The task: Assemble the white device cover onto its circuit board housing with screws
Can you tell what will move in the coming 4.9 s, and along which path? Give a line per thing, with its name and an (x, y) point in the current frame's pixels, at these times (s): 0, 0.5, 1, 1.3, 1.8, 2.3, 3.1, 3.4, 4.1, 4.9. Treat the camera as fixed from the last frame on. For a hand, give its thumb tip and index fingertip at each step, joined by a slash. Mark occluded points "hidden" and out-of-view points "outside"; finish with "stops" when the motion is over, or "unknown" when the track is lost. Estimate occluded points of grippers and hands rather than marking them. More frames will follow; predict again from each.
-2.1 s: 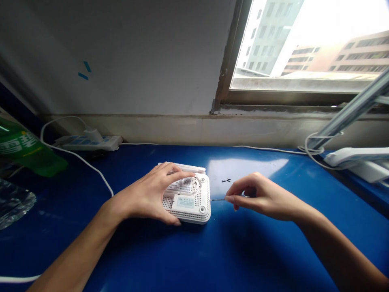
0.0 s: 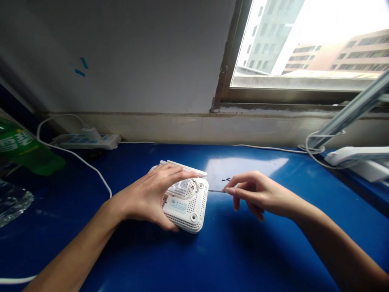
white perforated device cover: (182, 200) (182, 194) (186, 187) (180, 172) (179, 175) (178, 180) (178, 180) (178, 178) (183, 175) (186, 179)
white device housing with antennas: (182, 204) (182, 199) (186, 192) (178, 177) (177, 180) (176, 185) (176, 185) (176, 183) (180, 180) (186, 185)
screwdriver with clear and red handle: (232, 191) (231, 190) (227, 184) (223, 181) (218, 178) (212, 195) (191, 195) (203, 189) (225, 178) (222, 185)
left hand: (175, 227)/(200, 176) (177, 220)/(199, 173) (190, 214)/(200, 163) (190, 195)/(188, 154) (186, 201)/(178, 160) (171, 215)/(181, 164) (172, 217)/(181, 165) (172, 215)/(181, 163) (184, 210)/(190, 165) (186, 203)/(186, 161)
right hand: (225, 191)/(225, 198) (220, 194)/(222, 196) (215, 179)/(215, 192) (216, 180)/(214, 189) (221, 182)/(215, 173) (215, 198)/(210, 196) (205, 195)/(212, 201) unknown

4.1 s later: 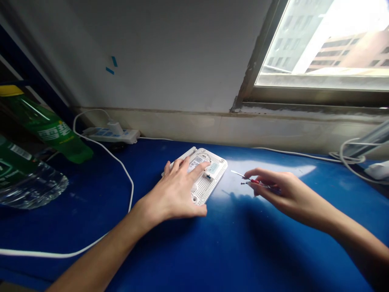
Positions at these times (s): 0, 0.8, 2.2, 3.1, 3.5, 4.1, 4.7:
white perforated device cover: (202, 174) (205, 178) (206, 177) (205, 152) (183, 138) (177, 151) (173, 149)
white device housing with antennas: (200, 178) (205, 184) (202, 187) stops
screwdriver with clear and red handle: (255, 182) (251, 188) (241, 202) stops
left hand: (203, 209)/(209, 164) (205, 203)/(204, 160) (204, 198)/(207, 150) (184, 153)/(185, 130) (169, 134)/(163, 131) (166, 138)/(156, 121) (162, 136)/(158, 124)
right hand: (248, 185)/(243, 180) (238, 187)/(239, 162) (234, 192)/(222, 176) (235, 167)/(231, 161) (216, 146)/(208, 144) (202, 153)/(206, 150) (202, 152)/(201, 154)

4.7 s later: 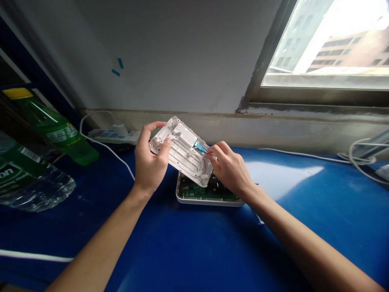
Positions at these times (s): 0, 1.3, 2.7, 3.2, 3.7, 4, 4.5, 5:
white perforated device cover: (182, 151) (188, 160) (217, 149) (269, 159) (274, 166) (272, 168) (288, 168) (288, 168)
white device housing with antennas: (210, 191) (210, 191) (210, 191) (210, 191) (206, 183) (208, 180) (211, 183) (210, 184)
screwdriver with clear and red handle: (258, 216) (258, 216) (258, 216) (258, 216) (258, 216) (258, 216) (258, 216) (276, 205)
left hand: (171, 138)/(167, 126) (178, 143)/(173, 136) (193, 152)/(183, 139) (254, 185)/(244, 147) (256, 204)/(250, 172) (247, 207)/(245, 166) (209, 206)/(216, 167) (204, 206)/(212, 168)
right hand: (210, 154)/(208, 156) (206, 158)/(209, 161) (254, 153)/(248, 146) (286, 149)/(282, 142) (301, 163)/(297, 157) (300, 164)/(296, 159) (255, 176)/(254, 175) (245, 195)/(244, 187)

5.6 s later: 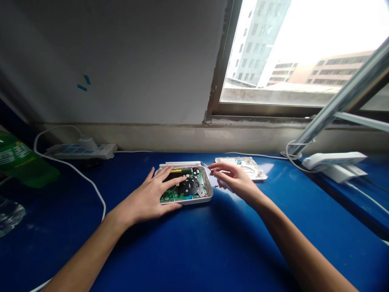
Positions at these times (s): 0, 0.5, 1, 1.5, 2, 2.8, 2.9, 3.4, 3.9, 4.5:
white device housing with antennas: (184, 185) (185, 186) (184, 187) (184, 186) (184, 187) (180, 185) (179, 184) (175, 186) stops
green circuit board: (184, 184) (184, 184) (184, 184) (184, 184) (184, 184) (180, 179) (179, 179) stops
screwdriver with clear and red handle: (219, 175) (223, 174) (225, 181) (221, 184) (221, 191) (213, 187) (214, 187) (222, 174) (218, 193) (212, 200)
left hand: (181, 206)/(186, 177) (179, 208)/(182, 179) (180, 208)/(183, 178) (179, 208)/(183, 177) (179, 208)/(183, 177) (173, 191)/(181, 175) (169, 189)/(182, 175) (167, 188)/(182, 178) (163, 187)/(184, 178) (155, 183)/(177, 178)
right hand: (212, 172)/(208, 169) (219, 173)/(218, 167) (220, 183)/(215, 165) (216, 187)/(218, 188) (218, 193)/(216, 194) (213, 190)/(207, 189) (216, 191)/(210, 189) (220, 176)/(217, 170) (217, 198)/(214, 193) (211, 187)/(207, 180)

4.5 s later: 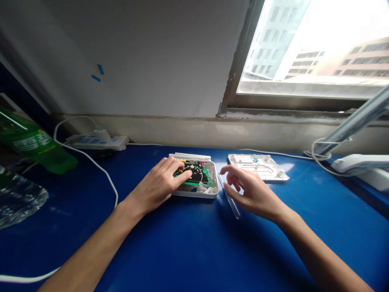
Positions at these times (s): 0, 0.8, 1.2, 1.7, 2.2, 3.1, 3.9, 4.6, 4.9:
green circuit board: (189, 174) (188, 170) (183, 166) (187, 162) (192, 164) (191, 173) (196, 174) (183, 170) (181, 168)
left hand: (167, 176)/(189, 173) (173, 171)/(186, 172) (175, 169)/(186, 170) (170, 169)/(171, 138) (165, 172)/(175, 157) (172, 173)/(181, 170) (174, 176)/(185, 173) (173, 164)/(170, 162) (173, 159)/(173, 155)
right hand: (226, 185)/(221, 177) (213, 176)/(211, 164) (206, 165)/(210, 149) (207, 167)/(213, 153) (212, 173)/(223, 157) (222, 178)/(211, 176) (222, 174)/(212, 171) (210, 179)/(208, 171) (207, 183)/(212, 157)

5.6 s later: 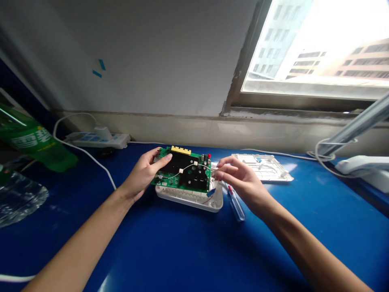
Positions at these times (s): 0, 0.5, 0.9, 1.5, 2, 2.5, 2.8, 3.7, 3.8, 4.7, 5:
white device housing with antennas: (190, 193) (190, 193) (190, 193) (190, 193) (190, 193) (190, 193) (190, 193) (199, 189) stops
green circuit board: (184, 170) (188, 179) (190, 182) (192, 184) (192, 184) (193, 183) (193, 183) (197, 185) stops
left hand: (177, 156)/(176, 153) (184, 162)/(184, 161) (182, 167)/(178, 155) (181, 172)/(176, 157) (173, 175)/(175, 155) (172, 177)/(171, 156) (173, 175)/(166, 156) (180, 187)/(175, 163) (179, 188)/(176, 163) (180, 187)/(174, 155) (180, 186)/(175, 161)
right hand: (217, 174)/(218, 170) (221, 171)/(220, 166) (217, 192)/(212, 172) (217, 184)/(214, 178) (218, 184)/(215, 178) (220, 184)/(216, 178) (220, 183)/(217, 179) (220, 181)/(218, 176) (219, 182)/(216, 176) (216, 175)/(215, 176) (217, 175)/(215, 177)

